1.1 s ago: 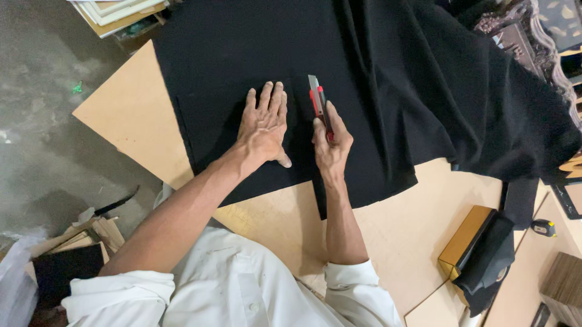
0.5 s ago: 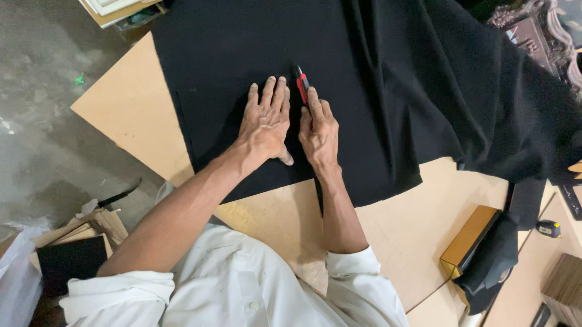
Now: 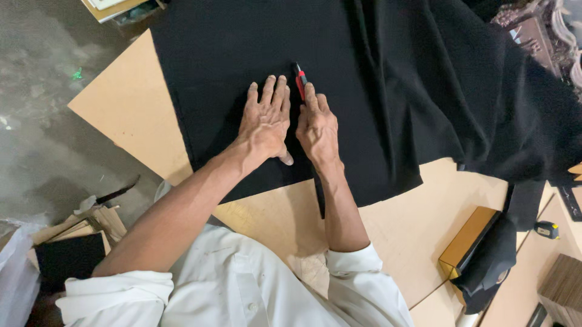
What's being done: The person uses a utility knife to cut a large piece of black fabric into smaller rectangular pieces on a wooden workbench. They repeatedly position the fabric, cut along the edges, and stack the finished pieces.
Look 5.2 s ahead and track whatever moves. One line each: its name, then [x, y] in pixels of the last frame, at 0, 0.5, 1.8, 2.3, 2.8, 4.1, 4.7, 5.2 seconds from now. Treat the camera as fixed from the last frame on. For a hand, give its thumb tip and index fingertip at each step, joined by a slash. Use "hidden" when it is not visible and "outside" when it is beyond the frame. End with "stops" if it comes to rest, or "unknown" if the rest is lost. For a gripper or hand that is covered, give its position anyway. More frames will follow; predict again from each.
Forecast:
red and black utility knife: [302, 85] [304, 92] [320, 197] [388, 214] [415, 174] [222, 225] [245, 84] [267, 82]
large black fabric sheet: [364, 95] [364, 95] [364, 95] [364, 95] [352, 92] [295, 42] [318, 18] [318, 18]
left hand: [287, 163]/[285, 86] [288, 161]/[285, 85] [286, 164]/[285, 87] [286, 162]/[285, 85] [287, 163]/[285, 87] [266, 43]/[291, 23] [290, 68]/[305, 99] [280, 71]/[290, 111]
right hand: [306, 106]/[310, 83] [308, 116]/[312, 91] [326, 224]/[330, 201] [359, 218]/[376, 213] [401, 181]/[409, 185] [208, 226]/[242, 225] [221, 94]/[253, 88] [243, 86]/[272, 87]

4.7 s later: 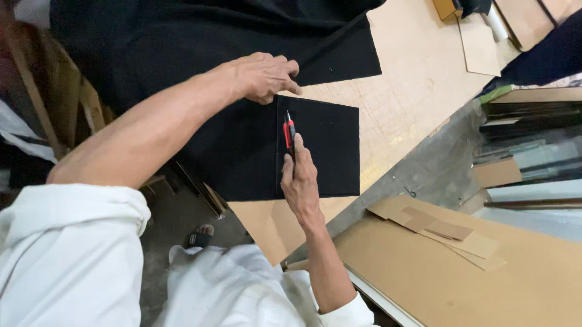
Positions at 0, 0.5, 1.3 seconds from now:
red and black utility knife: [290, 136] [281, 118] [277, 117]
left hand: [271, 94]/[300, 90] [264, 103]/[298, 106] [264, 106]/[294, 110]
right hand: [290, 157]/[299, 132] [279, 139]/[288, 115] [276, 143]/[285, 114]

